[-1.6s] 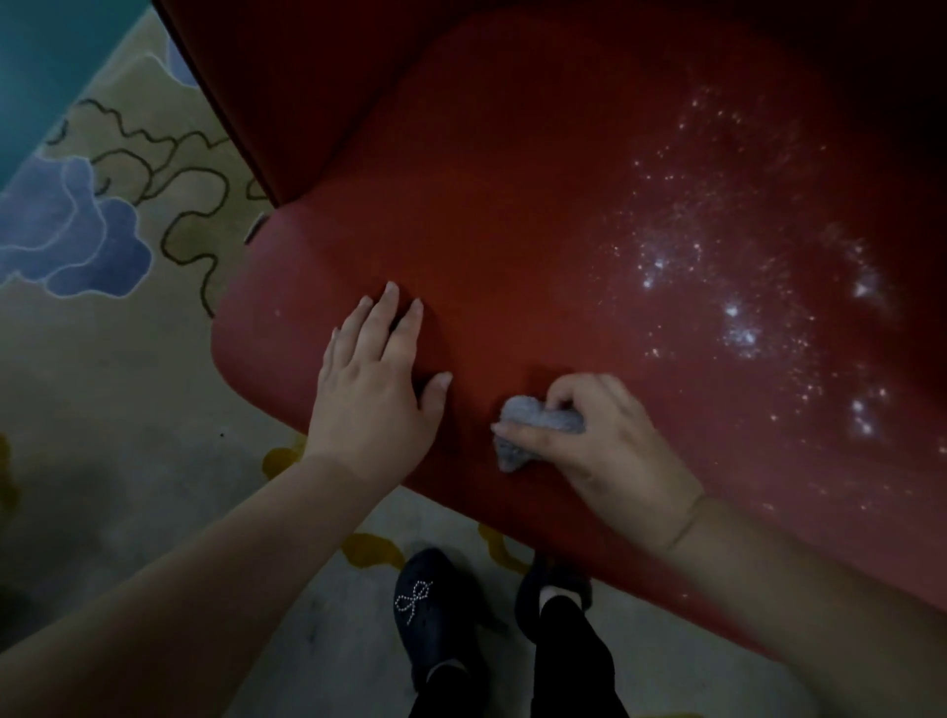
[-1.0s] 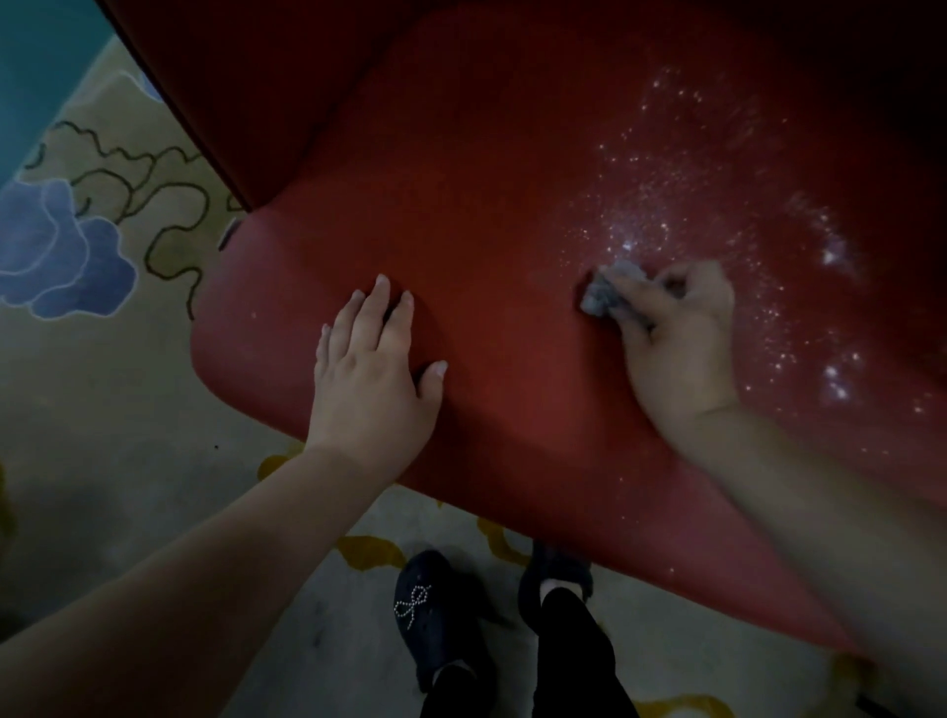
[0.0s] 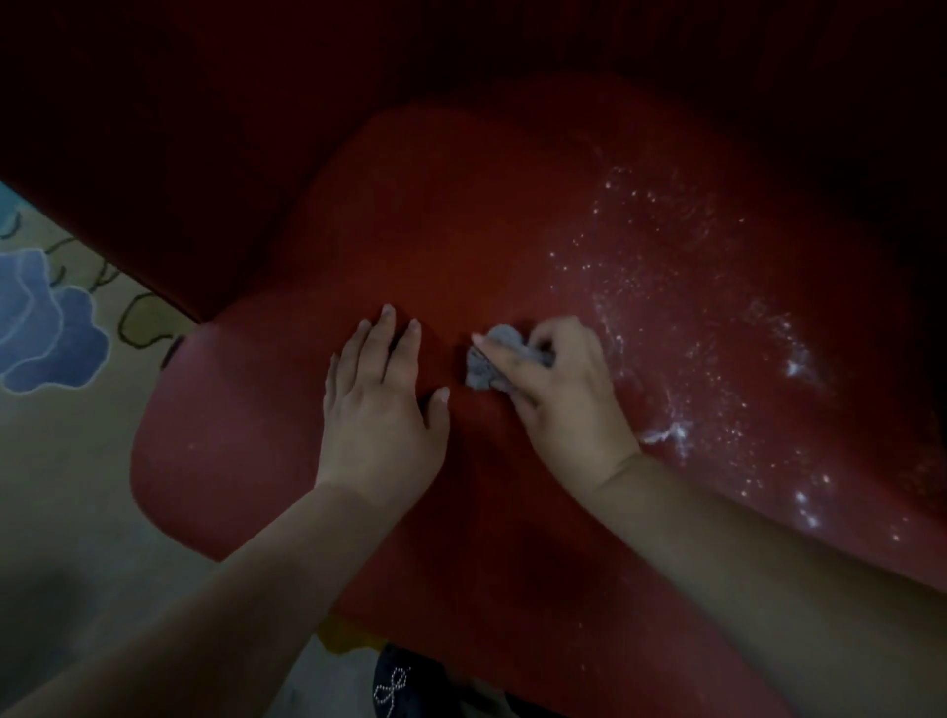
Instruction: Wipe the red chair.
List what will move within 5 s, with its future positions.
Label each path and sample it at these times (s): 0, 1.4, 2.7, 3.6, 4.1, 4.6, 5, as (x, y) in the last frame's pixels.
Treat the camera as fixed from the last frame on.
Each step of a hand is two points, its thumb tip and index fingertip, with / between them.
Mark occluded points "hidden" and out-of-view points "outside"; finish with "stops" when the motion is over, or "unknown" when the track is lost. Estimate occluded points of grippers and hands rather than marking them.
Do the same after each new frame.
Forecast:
small grey cloth: (497, 360) (601, 165) (641, 154) (695, 239) (727, 266) (685, 294) (636, 351)
left hand: (442, 387)/(410, 318) (531, 257)/(512, 191) (569, 238)/(555, 172) (580, 236)/(565, 169) (604, 288)/(601, 220) (584, 336)/(588, 267) (560, 383)/(566, 309)
right hand: (507, 376)/(478, 330) (625, 180)/(608, 145) (659, 157)/(654, 123) (707, 259)/(709, 205) (732, 295)/(743, 235) (694, 309)/(684, 272) (642, 366)/(626, 327)

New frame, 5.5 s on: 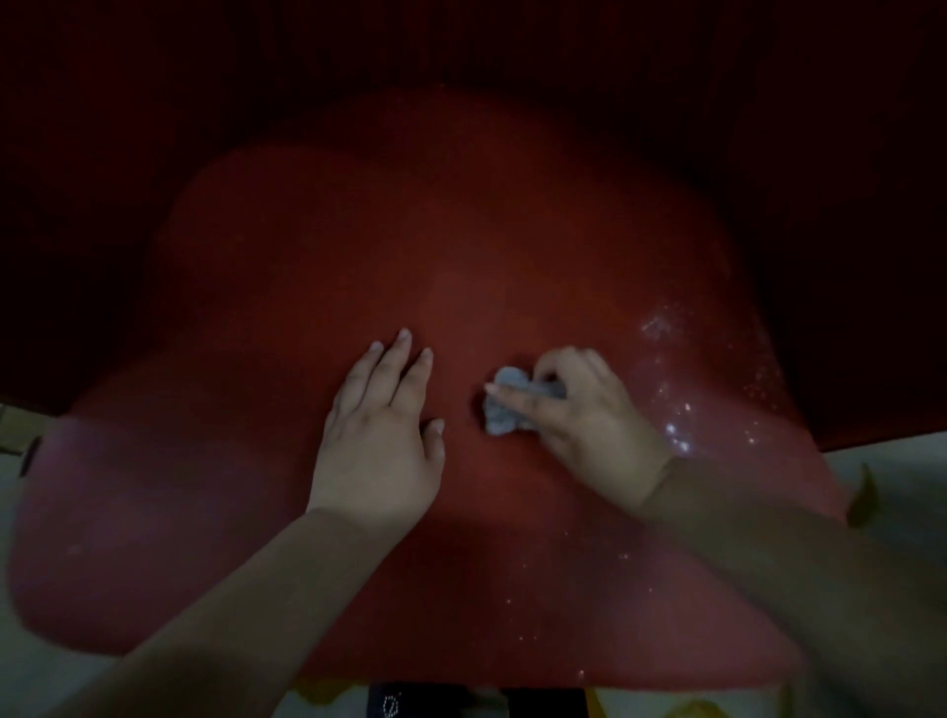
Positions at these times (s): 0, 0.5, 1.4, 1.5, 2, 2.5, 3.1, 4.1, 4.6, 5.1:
small grey cloth: (513, 401) (586, 371) (622, 450) (615, 428) (577, 312) (611, 337) (542, 346) (534, 479) (503, 471) (533, 501)
left hand: (438, 416)/(426, 344) (434, 461)/(424, 387) (626, 404)/(587, 362) (609, 387)/(601, 346) (574, 334)/(576, 294) (616, 369)/(616, 332) (547, 371)/(551, 330) (518, 515)/(548, 478) (494, 497)/(513, 461) (523, 531)/(537, 495)
right hand: (529, 409)/(492, 382) (607, 375)/(580, 343) (726, 454)/(720, 392) (739, 442)/(738, 380) (750, 469)/(751, 411) (738, 477)/(747, 420) (728, 477)/(743, 426) (709, 498)/(726, 447) (714, 525)/(733, 475) (712, 544)/(729, 496)

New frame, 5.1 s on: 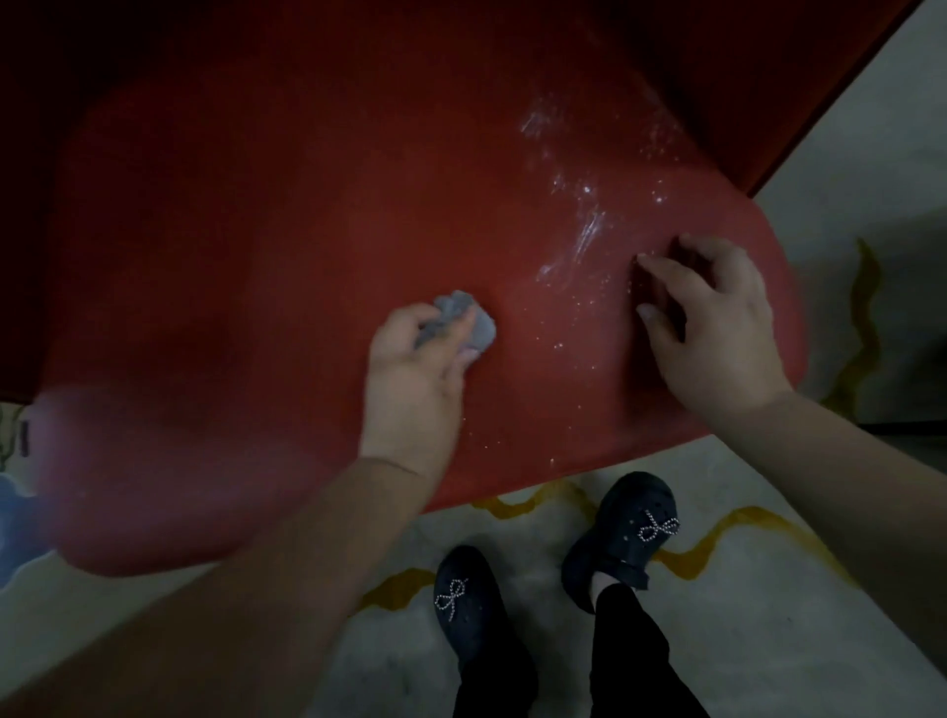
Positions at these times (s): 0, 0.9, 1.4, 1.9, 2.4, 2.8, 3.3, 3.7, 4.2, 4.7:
small grey cloth: (460, 323) (580, 397) (574, 450) (518, 325) (547, 229) (582, 225) (645, 263) (649, 299) (689, 340) (630, 254)
left hand: (459, 352)/(463, 317) (571, 421)/(593, 383) (559, 482)/(592, 449) (529, 341)/(520, 310) (554, 250)/(543, 221) (581, 256)/(583, 224) (644, 288)/(655, 265) (641, 328)/(662, 304) (682, 359)/(703, 343) (622, 277)/(641, 250)
right hand: (646, 307)/(650, 256) (684, 303)/(689, 250) (695, 312)/(700, 260) (696, 314)/(699, 263) (661, 311)/(710, 232) (668, 318)/(728, 219) (707, 284)/(742, 220) (728, 281)/(744, 223) (817, 287)/(782, 233) (805, 287)/(778, 237)

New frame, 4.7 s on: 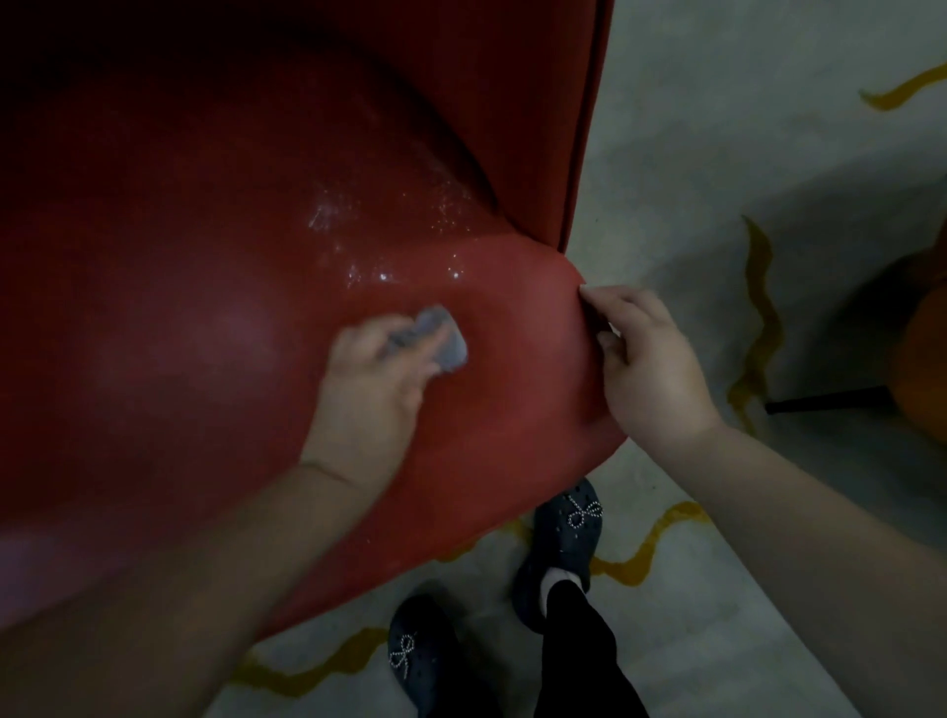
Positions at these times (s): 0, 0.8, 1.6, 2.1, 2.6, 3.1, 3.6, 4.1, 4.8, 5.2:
small grey cloth: (431, 339) (327, 303) (285, 234) (289, 167) (373, 127) (404, 112) (445, 205) (439, 227) (445, 276) (417, 264)
left hand: (426, 366)/(444, 332) (337, 307)/(334, 287) (284, 251)/(278, 227) (286, 191)/(292, 164) (371, 156)/(384, 136) (406, 132)/(425, 107) (426, 224)/(443, 205) (407, 241)/(438, 222) (416, 308)/(446, 274) (402, 296)/(422, 266)
right hand: (616, 335)/(584, 288) (510, 307)/(525, 248) (450, 312)/(518, 253) (457, 308)/(516, 255) (453, 309)/(514, 254) (452, 310)/(513, 254) (450, 308)/(513, 253) (464, 323)/(514, 252) (474, 333)/(523, 257) (476, 338)/(523, 258)

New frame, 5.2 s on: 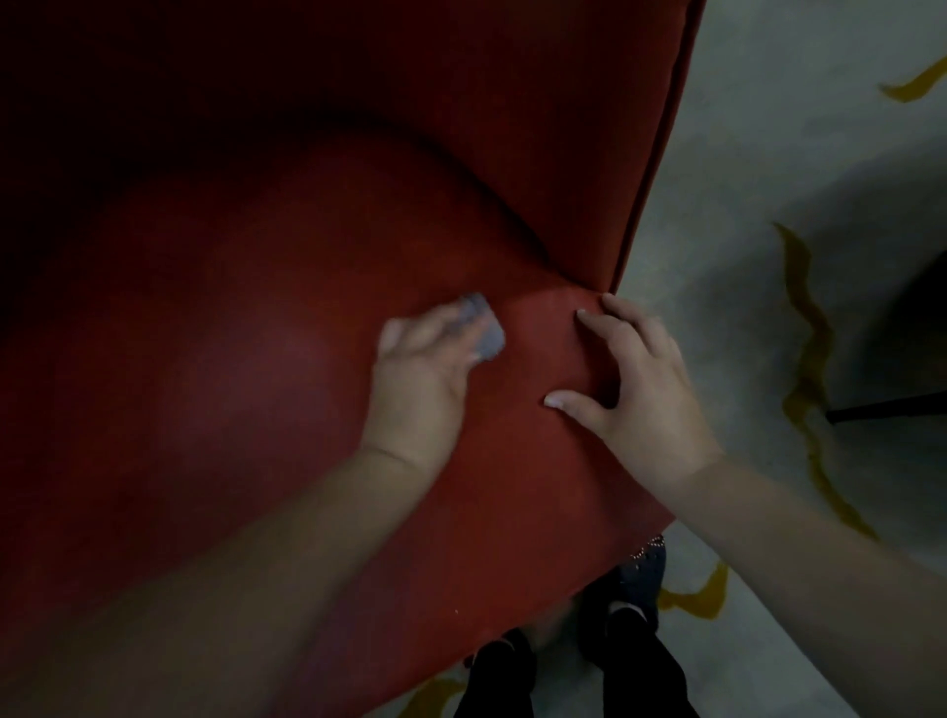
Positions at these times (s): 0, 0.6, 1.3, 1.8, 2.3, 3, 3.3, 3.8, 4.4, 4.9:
small grey cloth: (476, 327) (585, 376) (444, 357) (376, 533) (467, 553) (383, 585) (374, 546) (226, 528) hidden hidden
left hand: (465, 360)/(481, 328) (561, 402)/(588, 368) (433, 396)/(445, 360) (380, 575)/(373, 526) (496, 580)/(467, 541) (306, 607)/(254, 551) (306, 649)/(237, 588) outside unknown
right hand: (545, 396)/(581, 311) (631, 382)/(624, 334) (649, 386)/(625, 337) (548, 441)/(535, 382) (551, 437)/(538, 382) (375, 559)/(371, 489) (384, 558)/(346, 492) (219, 526)/(160, 434) unknown

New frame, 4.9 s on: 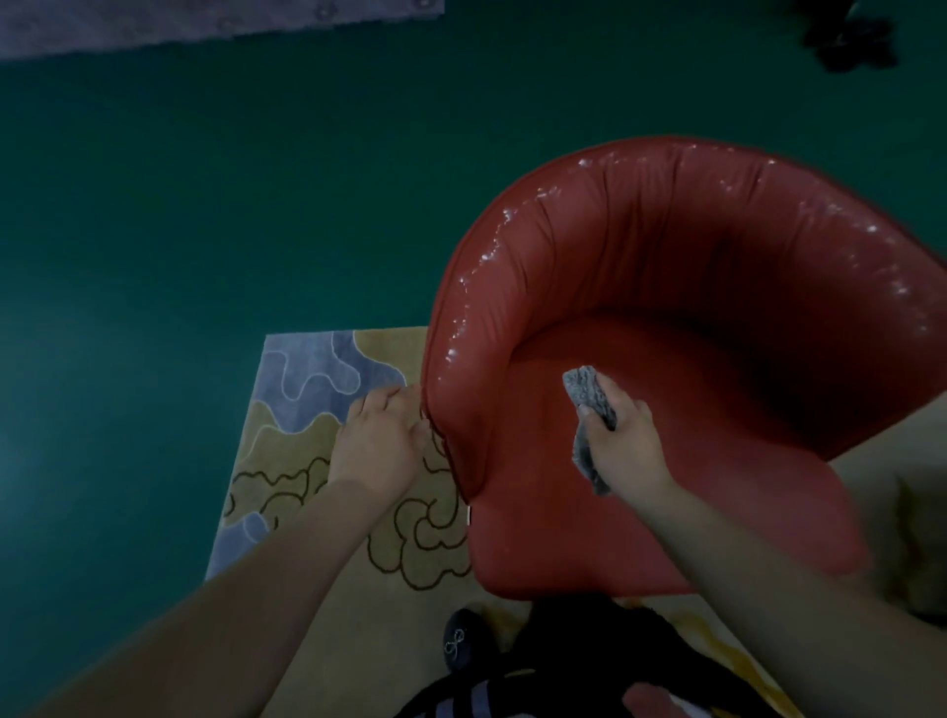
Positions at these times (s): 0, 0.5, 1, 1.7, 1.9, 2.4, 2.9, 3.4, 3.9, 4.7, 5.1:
small grey cloth: (589, 413) (544, 370) (479, 367) (460, 352) (462, 352) (484, 338) (455, 326) (496, 319) (469, 296) (460, 277) (473, 266)
left hand: (419, 420)/(410, 382) (410, 353)/(408, 318) (434, 357)/(440, 293) (431, 349)/(439, 284) (433, 351)/(443, 281) (435, 350)/(445, 284) (434, 352)/(445, 287) (437, 338)/(445, 274) (452, 309)/(463, 269) (449, 309)/(464, 270) (452, 304)/(460, 253)
right hand: (590, 407)/(597, 368) (541, 363)/(549, 333) (484, 357)/(501, 339) (461, 360)/(479, 329) (461, 355)/(480, 328) (486, 334)/(504, 316) (457, 334)/(467, 306) (494, 316)/(510, 297) (470, 299)/(481, 271) (467, 285)/(464, 255) (478, 274)/(477, 247)

